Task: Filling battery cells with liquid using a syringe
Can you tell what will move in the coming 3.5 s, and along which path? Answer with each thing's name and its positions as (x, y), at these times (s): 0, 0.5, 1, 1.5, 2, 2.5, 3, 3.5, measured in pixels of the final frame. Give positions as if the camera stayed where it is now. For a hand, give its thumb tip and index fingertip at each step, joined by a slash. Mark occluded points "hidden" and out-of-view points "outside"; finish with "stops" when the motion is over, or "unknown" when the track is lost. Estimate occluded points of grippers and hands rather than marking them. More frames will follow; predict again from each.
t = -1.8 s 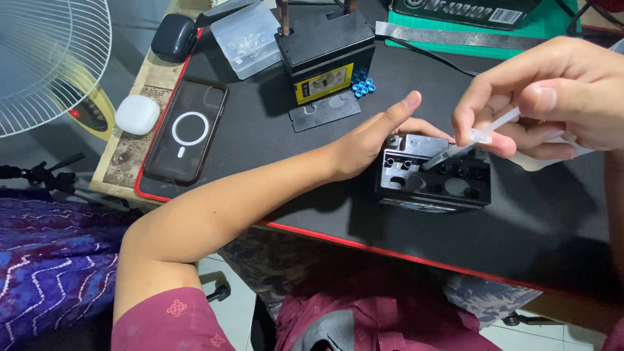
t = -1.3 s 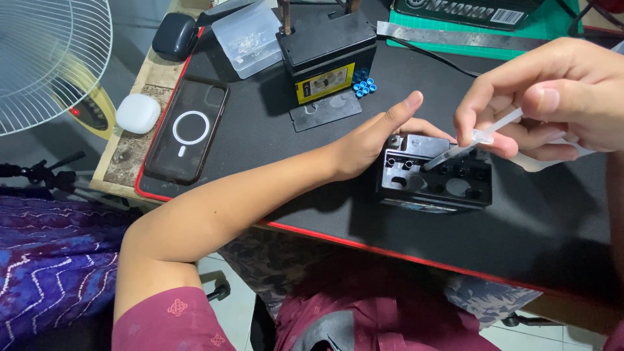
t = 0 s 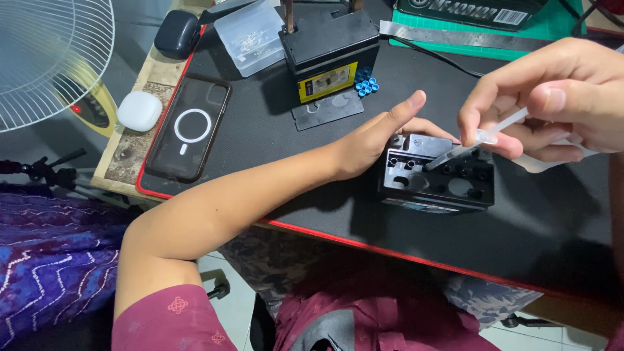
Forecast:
clear plastic syringe: (475, 142) (475, 143) (475, 143) (475, 143) (473, 144) (472, 143) (467, 148) (463, 151)
right hand: (525, 100)/(464, 142) (529, 101)/(464, 143) (530, 103)/(463, 143) (526, 102)/(463, 144) (518, 107)/(462, 143) (513, 105)/(461, 143) (500, 119)/(459, 143) (484, 131)/(460, 147)

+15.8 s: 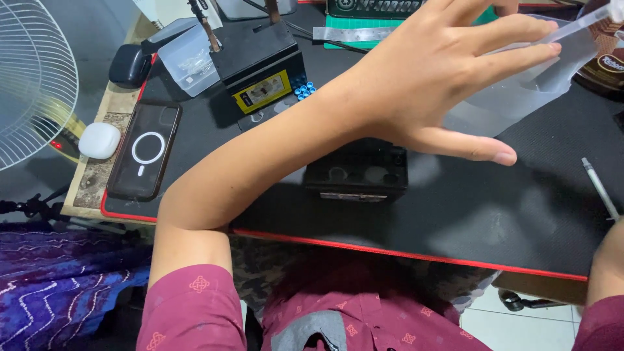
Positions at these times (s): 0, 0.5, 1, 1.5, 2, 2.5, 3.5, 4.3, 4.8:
clear plastic syringe: hidden (568, 46) (576, 47) (578, 46) (575, 44) (542, 74) (453, 155) (427, 134) (391, 121)
left hand: (515, 162)/(554, 51) (519, 165)/(538, 60) (519, 177)/(543, 64) (526, 178)/(545, 59) (526, 174)/(546, 60) (404, 121)/(411, 48) (293, 91)/(359, 123) (304, 92)/(362, 126) (303, 94)/(361, 126)

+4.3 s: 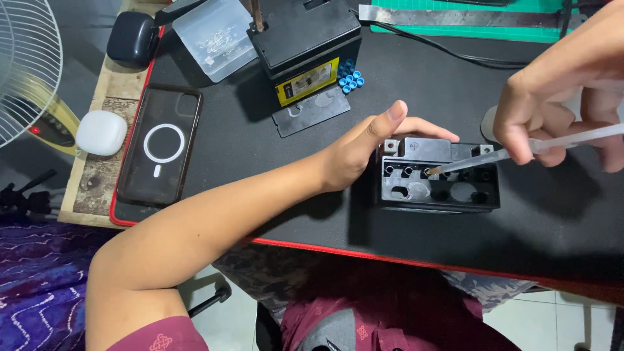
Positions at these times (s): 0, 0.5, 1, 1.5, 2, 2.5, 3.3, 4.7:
clear plastic syringe: (517, 151) (507, 144) (492, 149) (486, 149) (491, 143) (472, 148) (479, 153) (463, 156)
right hand: (591, 167)/(516, 163) (597, 117)/(505, 154) (525, 111)/(516, 163) (518, 100)/(520, 158) (527, 78)/(519, 151) (468, 105)/(506, 148) (458, 112)/(514, 154) (436, 133)/(529, 125)

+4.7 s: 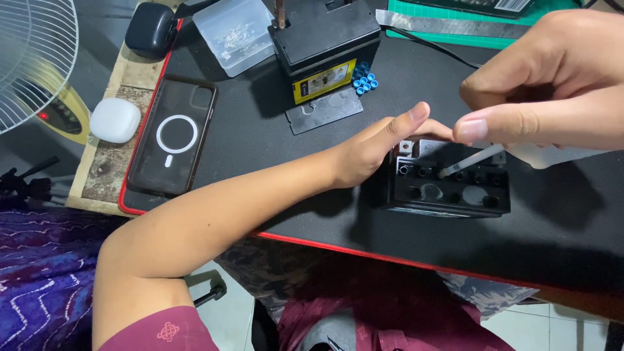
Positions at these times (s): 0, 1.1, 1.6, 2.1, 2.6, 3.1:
clear plastic syringe: (476, 158) (460, 166) (473, 158) (505, 148) (498, 148) (496, 151)
right hand: (451, 134)/(542, 130) (446, 151)/(528, 140) (493, 154)/(487, 163) (549, 136)/(543, 123) (544, 131)/(539, 134) (536, 138)/(534, 137)

